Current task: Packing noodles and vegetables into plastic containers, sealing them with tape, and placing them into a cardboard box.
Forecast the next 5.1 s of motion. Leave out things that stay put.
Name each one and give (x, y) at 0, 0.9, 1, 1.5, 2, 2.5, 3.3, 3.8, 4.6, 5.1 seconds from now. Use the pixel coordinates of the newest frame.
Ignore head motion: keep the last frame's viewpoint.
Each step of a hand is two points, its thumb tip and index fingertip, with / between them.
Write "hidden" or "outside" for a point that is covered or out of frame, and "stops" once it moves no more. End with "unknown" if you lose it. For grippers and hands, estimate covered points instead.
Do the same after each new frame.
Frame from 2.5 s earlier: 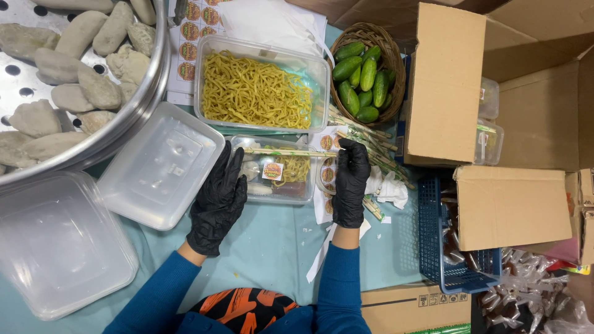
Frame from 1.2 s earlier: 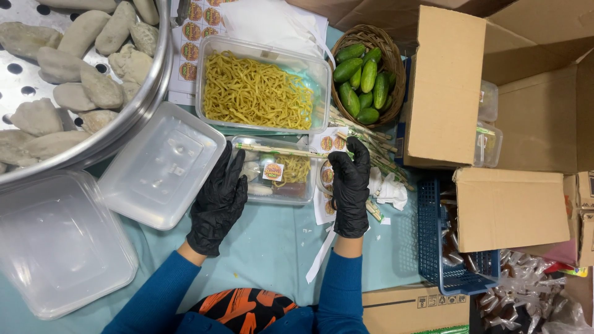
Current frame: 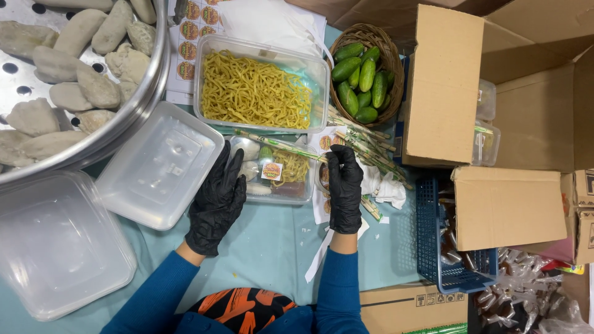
left hand: (247, 179)/(243, 150) (246, 178)/(244, 149) (245, 178)/(244, 149) (248, 178)/(243, 149) (252, 176)/(238, 148) (255, 176)/(238, 148) (252, 178)/(238, 148) (259, 179)/(237, 149) (257, 185)/(242, 152) (258, 185)/(241, 152)
right hand: (334, 156)/(331, 148) (329, 158)/(330, 154) (330, 158)/(330, 155) (325, 161)/(336, 145) (327, 160)/(329, 152) (327, 160)/(331, 156) (324, 156)/(327, 141) (316, 152)/(324, 143) (316, 149)/(328, 135) (307, 152)/(311, 141)

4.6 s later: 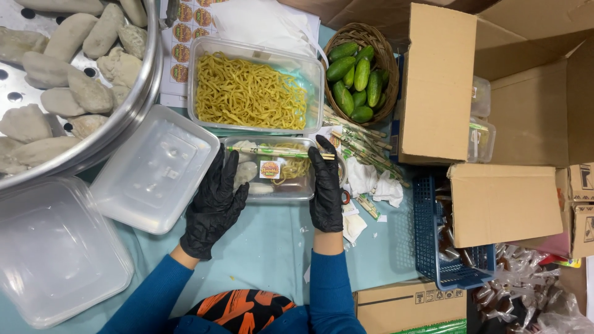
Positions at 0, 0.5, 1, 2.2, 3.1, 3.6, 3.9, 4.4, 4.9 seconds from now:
filled plastic food container with sticker: (268, 170) (271, 174) (478, 151) (488, 87) (488, 78) (485, 91) stops
wrapped pair of chopsticks: (280, 151) (280, 155) (514, 131) (501, 65) (481, 65) stops
left hand: (252, 186)/(236, 154) (254, 186)/(236, 154) (261, 188)/(261, 158) (270, 185)/(273, 154) (268, 184)/(271, 153) (269, 181)/(272, 151) (270, 182)/(273, 152) (269, 192)/(269, 163) (222, 185)/(216, 150)
right hand: (311, 149)/(323, 135) (303, 152)/(306, 141) (536, 156)/(532, 144) (510, 73)/(500, 85) (488, 86)/(484, 94) (512, 85)/(507, 84) (578, 57)/(581, 49) (339, 142)/(334, 133) (278, 172)/(275, 158)

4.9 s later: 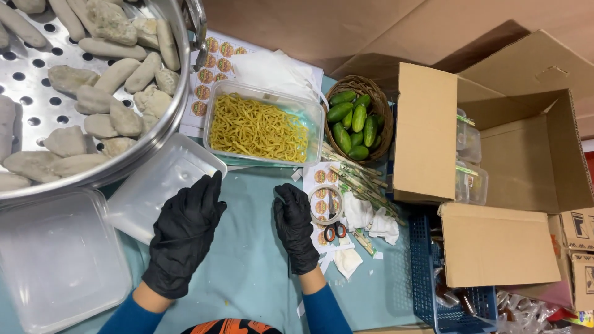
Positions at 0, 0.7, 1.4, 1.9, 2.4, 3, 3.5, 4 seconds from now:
empty clear plastic container: (165, 188) (170, 187) (262, 211) (263, 206) stops
clear plastic lid: (58, 259) (58, 259) (58, 259) (58, 259) (58, 259) (34, 226) (151, 252) (249, 229)
left hand: (224, 209)/(222, 177) (216, 199)/(217, 191) (259, 241)/(277, 235) (244, 253)/(246, 238) outside outside (80, 262)/(93, 257) (149, 208)/(207, 182)
right hand: (279, 201)/(277, 187) (281, 201)/(282, 183) (340, 205)/(337, 196) (335, 206)/(334, 196) (331, 200)/(331, 192) (325, 203)/(324, 193) (284, 239)/(276, 213) (296, 227)/(302, 209)

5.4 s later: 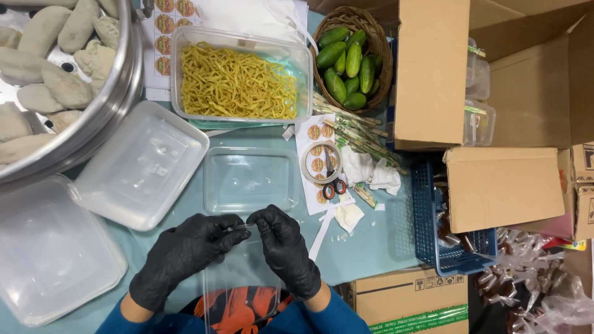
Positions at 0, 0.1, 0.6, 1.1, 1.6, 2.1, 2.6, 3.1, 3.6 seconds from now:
clear plastic lid: (241, 276) (239, 272) (237, 265) (240, 257) (241, 173) (250, 174) stops
crumpled white tissue: (356, 165) (356, 165) (356, 165) (356, 165) (355, 162) (360, 161) (364, 155) (347, 164) (319, 162)
left hand: (247, 231)/(244, 238) (245, 225)/(244, 226) (242, 224)/(245, 221) (233, 213)/(239, 216) (204, 181)/(203, 160) (218, 181)/(219, 161) (217, 180)/(216, 159) (211, 185)/(209, 158) (223, 187)/(235, 172)
right hand: (260, 218)/(250, 222) (259, 210)/(249, 213) (257, 207)/(247, 211) (267, 198)/(259, 199) (353, 165)/(369, 154) (369, 162)/(375, 156) (366, 160)/(378, 151) (367, 172)/(355, 151) (323, 162)/(333, 151)

